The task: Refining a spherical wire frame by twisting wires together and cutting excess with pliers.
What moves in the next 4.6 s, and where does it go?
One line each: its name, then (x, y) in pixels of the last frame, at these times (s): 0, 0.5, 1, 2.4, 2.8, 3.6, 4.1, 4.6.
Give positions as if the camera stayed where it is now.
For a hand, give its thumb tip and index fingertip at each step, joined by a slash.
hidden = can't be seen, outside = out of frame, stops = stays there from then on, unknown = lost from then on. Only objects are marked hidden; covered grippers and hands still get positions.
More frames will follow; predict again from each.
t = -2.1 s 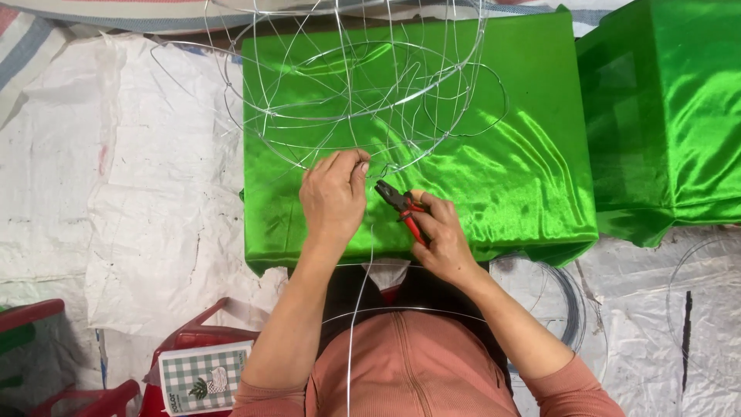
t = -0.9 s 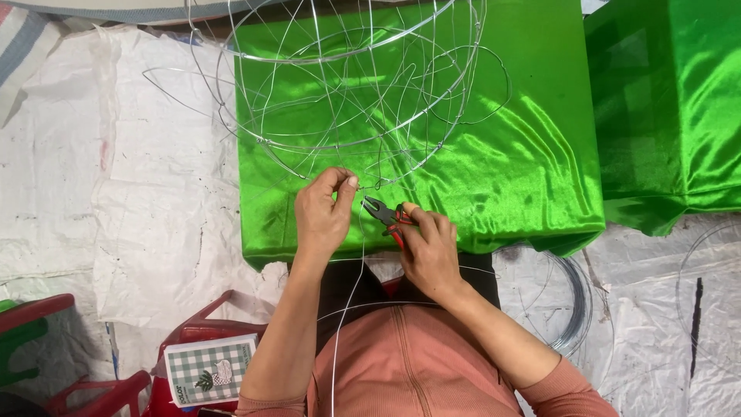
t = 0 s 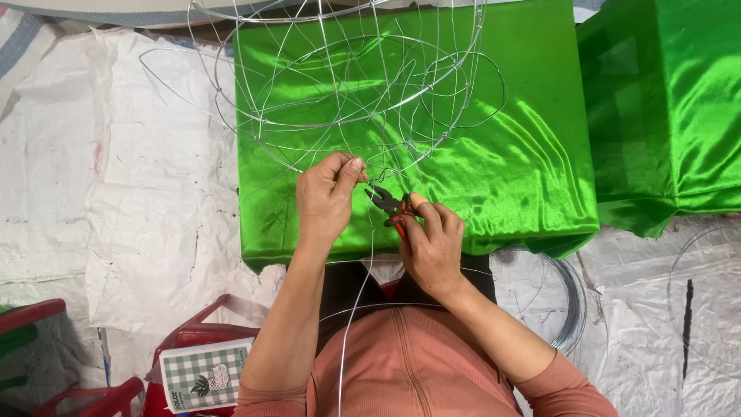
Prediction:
spherical wire frame: (347, 79) (347, 77) (344, 78) (347, 77) (356, 83) (353, 81) (368, 77) (356, 79)
red and black pliers: (398, 211) (386, 223) (382, 224) (385, 228) (401, 239) (402, 242) (405, 252) (426, 273)
left hand: (358, 158)/(365, 172) (357, 156)/(364, 171) (352, 156)/(361, 171) (352, 178)/(371, 178) (369, 208)/(381, 204) (372, 187)/(378, 197) (380, 191)/(383, 206) (408, 220)/(412, 213)
right hand: (410, 226)/(402, 216) (396, 264)/(381, 240) (404, 268)/(381, 239) (401, 264)/(401, 250) (432, 265)/(426, 254) (424, 277)/(418, 262) (429, 288)/(426, 276) (441, 325)/(408, 293)

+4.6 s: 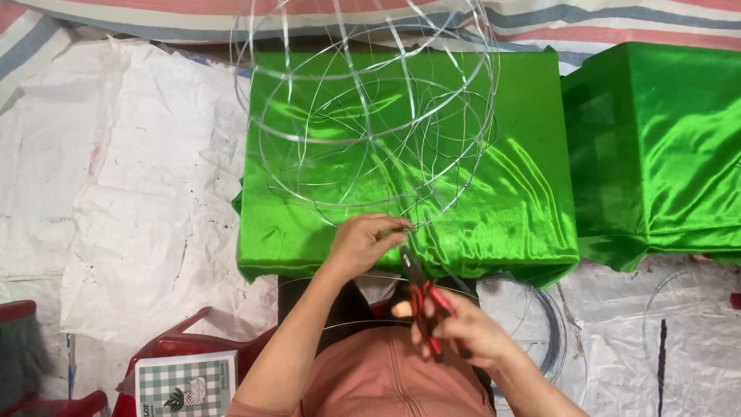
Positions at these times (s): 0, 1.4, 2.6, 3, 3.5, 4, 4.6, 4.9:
spherical wire frame: (368, 104) (398, 90) (400, 90) (397, 108) (388, 115) (393, 119) (392, 128) (381, 130)
red and black pliers: (421, 288) (504, 173) (477, 190) (460, 210) (449, 222) (455, 246) (450, 248) (442, 254)
left hand: (407, 237)/(411, 231) (450, 109)/(450, 127) (455, 92)/(447, 120) (455, 136)/(447, 158) (440, 151)/(437, 170) (431, 189)/(430, 196) (428, 209)/(424, 220) (424, 211)/(410, 228)
right hand: (433, 339)/(403, 307) (538, 191)/(529, 177) (484, 253)/(468, 195) (453, 265)/(442, 215) (431, 262)/(431, 231) (450, 265)/(454, 252) (459, 266)/(458, 257) (446, 283)/(453, 273)

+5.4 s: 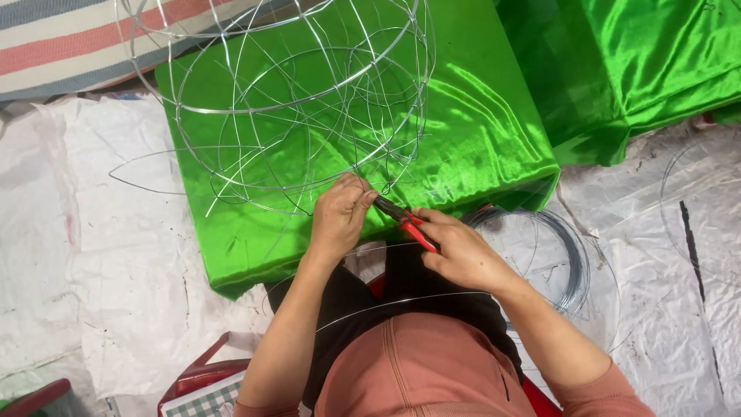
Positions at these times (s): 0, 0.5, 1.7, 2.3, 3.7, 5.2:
spherical wire frame: (295, 93) (287, 109) (281, 113) (297, 125) (299, 121) (297, 132)
red and black pliers: (406, 221) (405, 246) (370, 246) (384, 249) (400, 221) (406, 231)
left hand: (375, 189)/(362, 213) (369, 196)/(360, 221) (319, 202)/(346, 222) (336, 214)/(350, 244) (356, 180)/(364, 157) (348, 217)/(370, 179)
right hand: (424, 258)/(412, 235) (422, 286)/(400, 252) (377, 277)/(368, 260) (392, 282)/(377, 265) (414, 236)/(405, 224) (431, 250)/(422, 231)

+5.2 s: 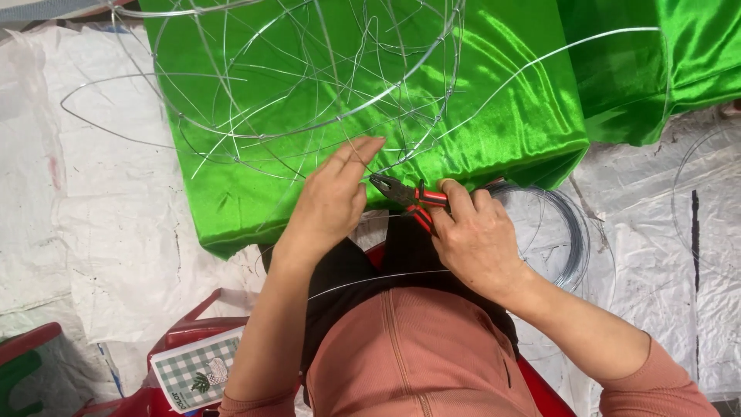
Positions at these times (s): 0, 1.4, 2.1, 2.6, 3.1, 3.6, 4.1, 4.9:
spherical wire frame: (301, 75) (295, 79) (300, 70) (296, 71) (286, 67) (281, 73) (289, 82) (294, 96)
red and black pliers: (417, 200) (452, 163) (436, 122) stops
left hand: (353, 180)/(382, 138) (372, 173)/(378, 176) (375, 160)/(375, 179) (393, 172)/(389, 178) (382, 166)/(388, 169) (348, 175)/(375, 182) (368, 183)/(381, 187) (348, 185)/(367, 199)
right hand: (440, 223)/(432, 202) (461, 204)/(462, 180) (461, 122)/(439, 125) (482, 142)/(460, 150) (428, 153)/(425, 147) (387, 168)/(390, 171) (375, 180)/(378, 194) (386, 211)/(377, 198)

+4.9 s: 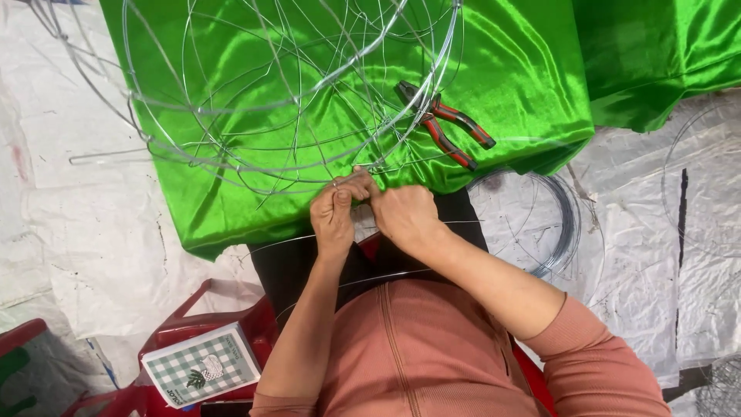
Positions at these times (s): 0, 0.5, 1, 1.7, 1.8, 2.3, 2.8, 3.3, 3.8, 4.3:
spherical wire frame: (278, 83) (278, 84) (269, 71) (266, 74) (264, 71) (278, 65) (276, 79) (270, 78) (267, 78) (262, 83)
red and black pliers: (435, 114) (435, 114) (435, 114) (435, 114) (435, 114) (435, 114) (429, 106) (433, 108) (503, 76) (481, 232)
left hand: (343, 185)/(363, 197) (340, 160)/(362, 191) (360, 182)/(361, 175) (348, 182)/(357, 170) (350, 182)/(354, 176) (353, 179)/(358, 178) (356, 173)/(355, 176) (353, 180)/(358, 153) (347, 181)/(356, 154) (360, 176)/(366, 175)
right hand: (382, 204)/(372, 190) (386, 189)/(390, 200) (380, 184)/(387, 197) (380, 187)/(384, 201) (380, 184)/(385, 198) (381, 185)/(362, 176) (437, 140)/(447, 126) (441, 139)/(456, 126) (521, 78)/(519, 87) (487, 273)/(484, 262)

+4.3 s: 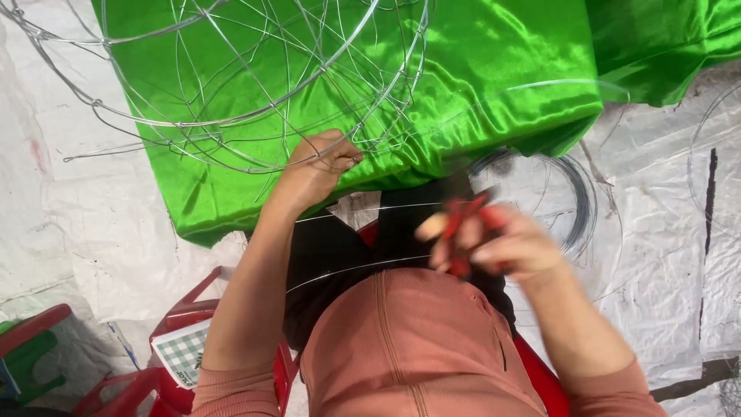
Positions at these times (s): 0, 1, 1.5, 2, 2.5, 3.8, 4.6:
spherical wire frame: (249, 70) (266, 80) (280, 78) (287, 80) (280, 80) (262, 72) (255, 66)
red and black pliers: (465, 220) (371, 211) (370, 208) (370, 209) (384, 225) (477, 64) (477, 64)
left hand: (354, 164)/(360, 162) (358, 161)/(365, 159) (359, 163)/(365, 162) (361, 170)/(363, 165) (350, 173)/(356, 170) (347, 178)/(351, 173) (356, 164)/(360, 168)
right hand: (476, 263)/(474, 251) (386, 252)/(379, 236) (391, 248)/(387, 232) (402, 245)/(400, 232) (403, 266)/(390, 251) (389, 173)/(392, 165) (375, 213)/(365, 186)

